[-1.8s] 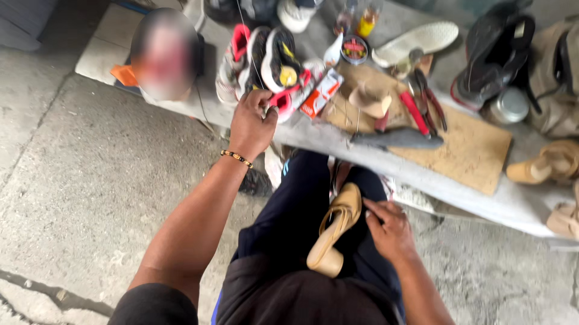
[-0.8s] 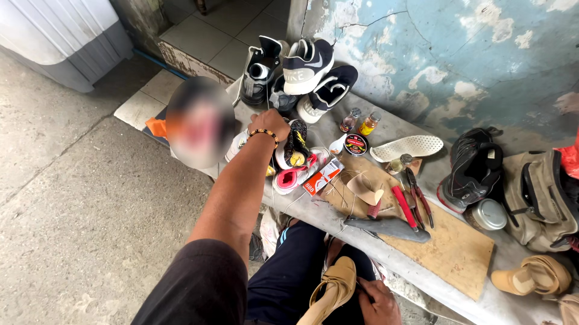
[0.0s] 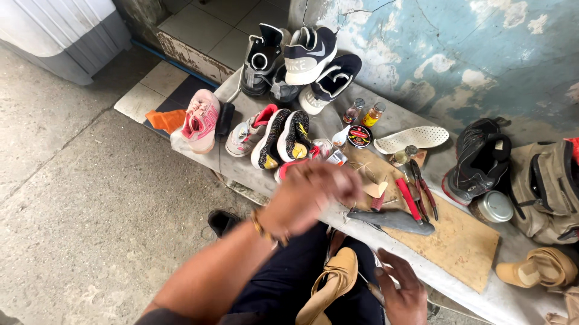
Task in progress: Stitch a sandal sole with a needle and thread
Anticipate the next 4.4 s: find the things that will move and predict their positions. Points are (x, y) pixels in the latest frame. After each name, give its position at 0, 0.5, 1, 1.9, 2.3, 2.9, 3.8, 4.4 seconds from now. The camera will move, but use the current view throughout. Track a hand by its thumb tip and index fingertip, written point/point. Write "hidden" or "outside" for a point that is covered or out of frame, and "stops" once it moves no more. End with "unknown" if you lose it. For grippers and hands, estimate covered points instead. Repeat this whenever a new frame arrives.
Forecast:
tan block-heel sandal: (331, 287) (331, 287) (331, 287) (331, 287) (331, 287) (331, 287) (331, 287) (361, 309)
white thread: (355, 212) (370, 218) (303, 217) (367, 228) (313, 231) (301, 226) (352, 249) (316, 242)
left hand: (349, 180)/(351, 196) (343, 141)/(354, 134) (385, 272)/(393, 243) (343, 186)/(360, 184) (396, 281)/(406, 258) (372, 261)/(368, 249) (334, 253)/(338, 256) (344, 286)/(349, 286)
right hand: (380, 269)/(381, 254) (394, 294)/(382, 279) (372, 279)/(369, 286) (399, 275)/(395, 266) (387, 275)/(384, 272) (373, 277)/(381, 237) (364, 289)/(366, 277) (389, 294)/(383, 291)

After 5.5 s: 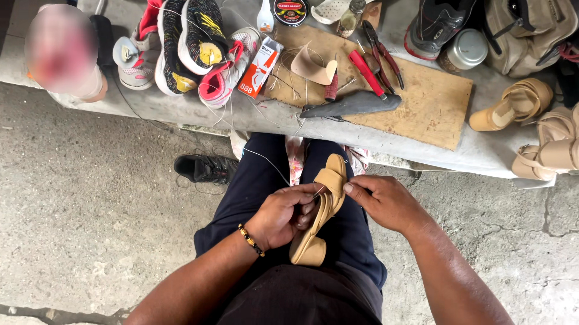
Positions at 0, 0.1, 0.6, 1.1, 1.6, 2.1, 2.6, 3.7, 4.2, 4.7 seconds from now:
tan block-heel sandal: (322, 209) (321, 208) (342, 208) (330, 200) (330, 199) (327, 195) (332, 208) (345, 195) (332, 180) (329, 168)
white thread: (271, 164) (271, 164) (272, 175) (269, 176) (271, 173) (268, 173) (344, 175) (349, 179) (341, 177) (342, 176)
wooden-handled stitching awl: (351, 188) (351, 188) hidden hidden hidden (363, 213) (433, 190) (388, 209) (367, 203) (351, 204)
left hand: (311, 198)/(325, 187) (310, 199)/(325, 188) (323, 214)/(331, 194) (317, 216)/(322, 194) (307, 216)/(325, 207) (329, 216)/(317, 191) (329, 219)/(314, 197) (326, 203)/(313, 186) (317, 199)/(310, 188) (313, 199)/(309, 188)
right hand: (346, 183)/(343, 189) (346, 185)/(345, 191) (351, 194)/(357, 200) (347, 194)/(351, 200) (343, 186)/(355, 202) (368, 178)/(357, 198) (456, 153)/(442, 148) (394, 171)/(381, 178) (362, 194)/(352, 211) (350, 208)/(338, 190)

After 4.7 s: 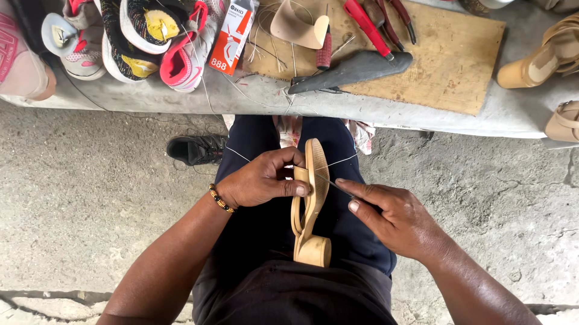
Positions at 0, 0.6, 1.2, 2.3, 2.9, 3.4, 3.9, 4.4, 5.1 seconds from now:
tan block-heel sandal: (310, 203) (312, 205) (320, 205) (324, 196) (322, 207) (322, 209) (322, 209) (329, 201) (316, 201)
white thread: (340, 162) (340, 162) (340, 162) (340, 162) (225, 180) (247, 174) (249, 172) (253, 174) (245, 178)
wooden-handled stitching awl: (353, 194) (351, 194) (354, 186) (356, 186) (358, 187) hidden hidden hidden (342, 185)
left hand: (309, 192)/(305, 177) (311, 195)/(309, 179) (330, 200)/(328, 172) (338, 196)/(329, 170) (299, 198)/(304, 197) (323, 193)/(327, 191) (327, 195)/(327, 185) (322, 198)/(329, 190) (330, 206)/(311, 186)
right hand: (352, 201)/(337, 179) (362, 204)/(343, 186) (384, 201)/(351, 183) (379, 198)/(348, 182) (368, 192)/(349, 179) (347, 189)/(344, 190) (344, 184)/(349, 193) (346, 181)/(363, 192) (338, 187)/(342, 201)

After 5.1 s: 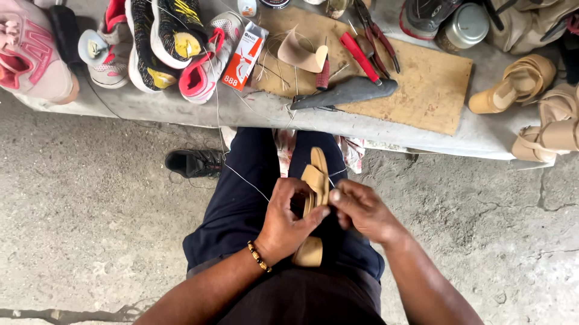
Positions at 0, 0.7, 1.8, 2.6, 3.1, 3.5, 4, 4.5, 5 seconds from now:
white thread: (248, 182) (234, 177) (333, 171) (333, 169) (380, 162) (326, 172) (336, 178) (286, 181) (289, 190)
wooden-handled stitching awl: (337, 191) (336, 180) (344, 180) (346, 183) (437, 209) (346, 183) (362, 189) (343, 181) (338, 182)
left hand: (327, 208)/(309, 190) (285, 191)/(276, 204) (316, 203)/(305, 157) (317, 202)/(305, 156) (307, 199)/(300, 157) (312, 201)/(297, 163) (317, 206)/(308, 168) (299, 195)/(297, 195) (266, 190)/(255, 209)
right hand: (333, 193)/(337, 206) (307, 190)/(324, 194) (340, 178)/(329, 170) (345, 184)/(338, 178) (497, 191)/(486, 152) (331, 181)/(325, 156) (351, 181)/(346, 168) (319, 190)/(341, 186) (314, 190)/(338, 194)

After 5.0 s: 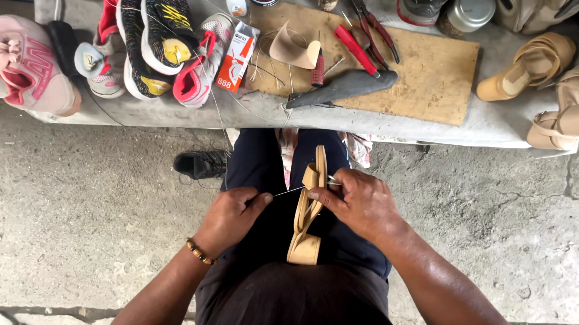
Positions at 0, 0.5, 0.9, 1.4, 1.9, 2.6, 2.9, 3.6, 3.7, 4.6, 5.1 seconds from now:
tan block-heel sandal: (309, 206) (305, 206) (298, 208) (298, 211) (301, 209) (304, 210) (303, 210) (303, 209) (302, 209) (308, 212) (308, 210)
white thread: (288, 191) (328, 184) (307, 194) (307, 198) (322, 187) (338, 178) (323, 178) (336, 175) (334, 170) (296, 194) (276, 176)
wooden-handled stitching awl: (337, 182) (333, 191) (326, 204) (327, 210) (334, 194) (369, 192) (343, 187) (360, 216) (384, 206) (330, 161) (328, 161)
left hand: (265, 193)/(256, 211) (312, 165)/(310, 164) (290, 166)/(296, 170) (291, 167)/(295, 172) (302, 191)/(296, 174) (310, 190)/(311, 157) (309, 189)/(311, 154) (309, 187)/(308, 155) (307, 187)/(306, 155) (292, 201)/(286, 202) (298, 185)/(279, 153)
right hand: (312, 191)/(338, 194) (310, 200)/(319, 187) (306, 205)/(307, 191) (304, 212)/(306, 195) (314, 201)/(329, 197) (364, 183)/(356, 181) (335, 184)/(328, 173) (359, 177)/(350, 177) (408, 158)/(395, 153) (314, 162)/(313, 146) (318, 167)/(317, 157)

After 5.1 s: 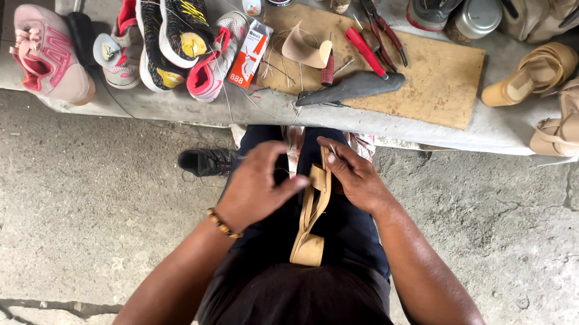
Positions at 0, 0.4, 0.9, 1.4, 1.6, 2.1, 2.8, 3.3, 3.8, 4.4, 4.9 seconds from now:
tan block-heel sandal: (314, 206) (311, 205) (279, 199) (273, 196) (271, 196) (289, 206) (291, 210) stops
white thread: (285, 170) (332, 177) (310, 166) (300, 176) stops
wooden-handled stitching awl: (337, 156) (361, 177) (374, 126) (365, 33) stops
red utility knife: (366, 51) (366, 51) (366, 51) (355, 46) (360, 44) (344, 209) (327, 221) (318, 226) (321, 232) (325, 240) (318, 241)
left hand: (306, 179)/(288, 148) (326, 197)/(312, 179) (268, 165)/(255, 178) (264, 153)/(264, 152) (257, 147)/(261, 145) (277, 144)/(290, 149) (281, 139)/(297, 150) (283, 141)/(298, 151) (291, 143)/(303, 156) (291, 147)/(303, 159) (288, 147)/(299, 160)
right hand: (326, 164)/(325, 154) (340, 180)/(343, 190) (357, 127)/(355, 124) (360, 69)/(366, 35) (368, 63)/(376, 51) (326, 203)/(321, 183) (303, 200)/(304, 191) (295, 199)/(296, 194) (301, 209)/(301, 202) (303, 217)/(304, 212) (301, 220)/(300, 213)

